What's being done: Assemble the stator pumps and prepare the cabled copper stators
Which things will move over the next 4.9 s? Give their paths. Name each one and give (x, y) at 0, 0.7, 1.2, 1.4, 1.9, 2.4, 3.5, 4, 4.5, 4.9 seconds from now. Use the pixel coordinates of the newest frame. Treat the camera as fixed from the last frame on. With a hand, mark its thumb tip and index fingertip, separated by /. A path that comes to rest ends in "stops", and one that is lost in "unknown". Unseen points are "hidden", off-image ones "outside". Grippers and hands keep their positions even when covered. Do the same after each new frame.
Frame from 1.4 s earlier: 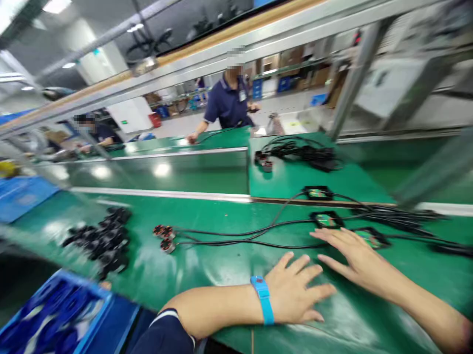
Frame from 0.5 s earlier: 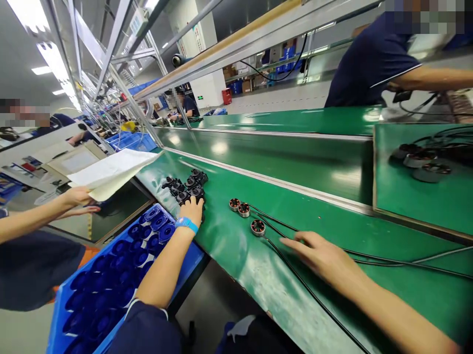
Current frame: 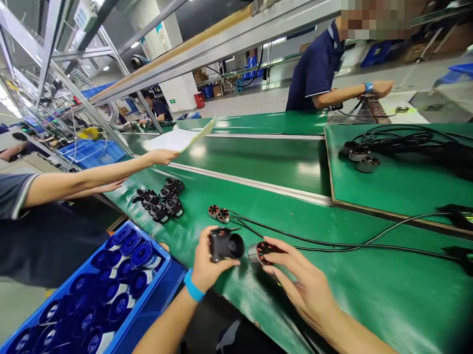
copper stator with cable: (261, 255) (302, 284) hidden hidden hidden hidden hidden hidden hidden hidden
copper stator with cable: (223, 214) (223, 214) (223, 214) (223, 214) (223, 214) (223, 214) (294, 274) (287, 270) (328, 312) (322, 312)
black pump housing: (225, 245) (279, 275) (299, 278) (290, 281) (350, 287) (370, 285) (377, 283) stops
black pump housing: hidden hidden hidden hidden hidden hidden hidden (168, 203) (240, 247) (295, 293)
left hand: (236, 262)/(213, 231) (305, 314)/(267, 250) (298, 291)/(283, 246) (286, 272)/(280, 244) (297, 258)/(297, 249) (207, 221)/(212, 213) (284, 281)/(291, 261) (181, 203)/(179, 202) (240, 261)/(224, 228) (308, 326)/(283, 264)
right hand: (270, 268)/(262, 261) (314, 315)/(302, 280) (304, 286)/(304, 264) (303, 286)/(298, 261) (358, 299)/(365, 301) (323, 246)/(320, 242) unknown

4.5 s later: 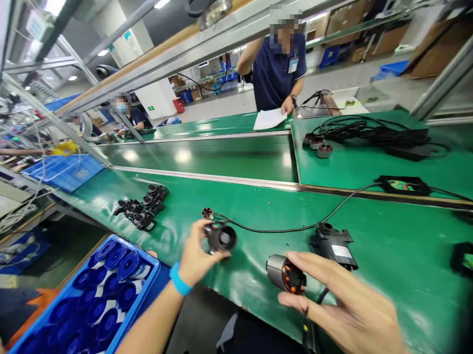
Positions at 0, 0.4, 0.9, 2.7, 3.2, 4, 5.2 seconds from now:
copper stator with cable: (287, 274) (281, 274) (275, 276) hidden hidden hidden hidden
black pump housing: (220, 238) (265, 267) (268, 273) outside stops
left hand: (222, 252)/(206, 224) (281, 295)/(258, 247) (277, 292)/(256, 247) outside (442, 235)/(431, 225) (363, 318)/(385, 292) (161, 232)/(164, 223)
right hand: (286, 294)/(288, 258) (284, 300)/(282, 265) (284, 289)/(275, 265) unknown

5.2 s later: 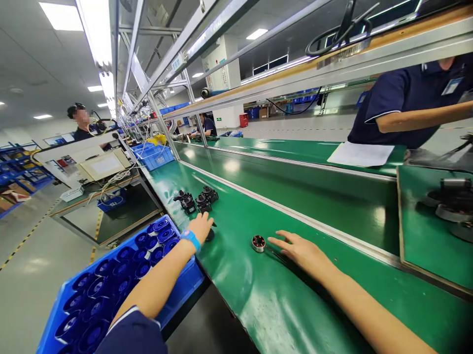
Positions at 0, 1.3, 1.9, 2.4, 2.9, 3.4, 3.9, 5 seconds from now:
copper stator with cable: (258, 243) (308, 288) (311, 284) hidden hidden hidden hidden hidden
copper stator with cable: hidden hidden hidden hidden hidden (438, 195) outside hidden
black pump housing: (208, 232) (292, 280) (301, 277) (297, 264) (318, 272) (319, 266) (320, 270) (320, 270)
left hand: (208, 230)/(212, 223) (311, 313)/(288, 263) (313, 308)/(294, 263) (313, 257)/(306, 264) (326, 251)/(325, 251) (319, 245)/(321, 247) (320, 242)/(320, 244) (231, 213)/(232, 192)
right hand: (290, 250)/(272, 242) (316, 307)/(317, 278) (305, 306)/(311, 281) outside unknown

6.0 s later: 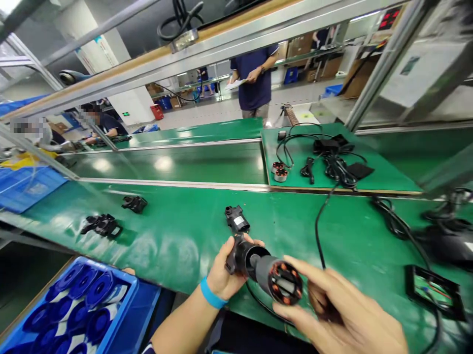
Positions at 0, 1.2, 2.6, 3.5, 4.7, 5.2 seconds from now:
black pump housing: (237, 219) (237, 224) (216, 207) (217, 214) (223, 217) (303, 214)
black pump housing: (245, 257) (277, 231) (239, 207) (227, 207) (238, 213) (327, 219)
black power adapter with cord: (360, 170) (360, 170) (360, 170) (314, 149) (332, 146) (332, 146)
left hand: (233, 237)/(249, 242) (248, 230)/(243, 213) (243, 211)/(248, 208) (311, 146)/(310, 144) (235, 225)/(224, 202) (329, 238)/(318, 204)
right hand: (282, 302)/(287, 261) (298, 244)/(270, 235) (385, 285)/(398, 288) (429, 252)/(400, 244) unknown

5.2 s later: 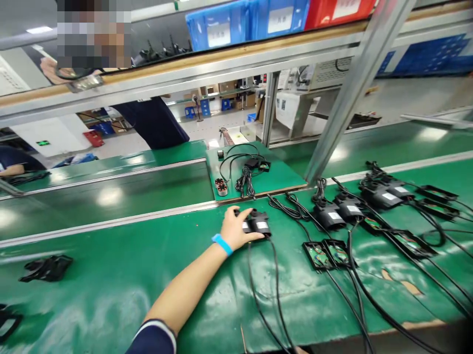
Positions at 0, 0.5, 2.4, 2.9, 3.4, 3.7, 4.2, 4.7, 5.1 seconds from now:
copper stator with cable: (222, 190) (221, 189) (129, 281) (121, 288) stops
copper stator with cable: (220, 183) (219, 183) (138, 263) (134, 263) (153, 240) (144, 253) (153, 268) (160, 267) hidden
black pump housing: (243, 223) (273, 214) stops
black pump housing: (259, 223) (293, 218) stops
black pump housing: (48, 267) (48, 267) (48, 267) (61, 269) (85, 269) (131, 262) (170, 266) (169, 259) (176, 231)
left hand: (264, 239)/(252, 211) (229, 197)/(224, 190) (133, 292)/(135, 281) (71, 276)/(61, 259) (94, 280)/(90, 255) (106, 265)/(137, 250) (159, 244)/(181, 255) (142, 249)/(163, 249) (96, 285)/(107, 275)

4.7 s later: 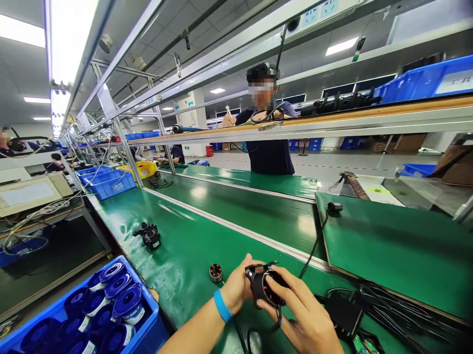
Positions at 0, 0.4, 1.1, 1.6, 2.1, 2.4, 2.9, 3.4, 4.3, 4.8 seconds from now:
copper stator with cable: (216, 272) (216, 272) (216, 271) (234, 252) (233, 261) (228, 265) (223, 276) hidden hidden hidden
black pump housing: (262, 283) (268, 258) (265, 253) stops
black pump housing: hidden (150, 239) (163, 232) (211, 255) (223, 267) (221, 271) (218, 276) (251, 241) stops
black power adapter with cord: (338, 306) (338, 306) (338, 306) (338, 306) (338, 306) (338, 306) (338, 306) (338, 306) (338, 306) (378, 210)
left hand: (248, 255)/(260, 268) (208, 255)/(211, 253) (176, 240)/(174, 234) (221, 275)/(207, 247) (235, 293)/(221, 258) (228, 296)/(220, 259) (224, 301)/(220, 264) (213, 231)/(216, 236) (304, 319)/(287, 310) unknown
right hand: (268, 303)/(267, 282) (270, 277)/(252, 266) (215, 284)/(215, 280) (233, 267)/(240, 246) (231, 276)/(238, 258) (233, 281)/(230, 259) (221, 297)/(221, 276) (224, 296)/(223, 274) (379, 277)/(353, 264) (389, 222)/(374, 213)

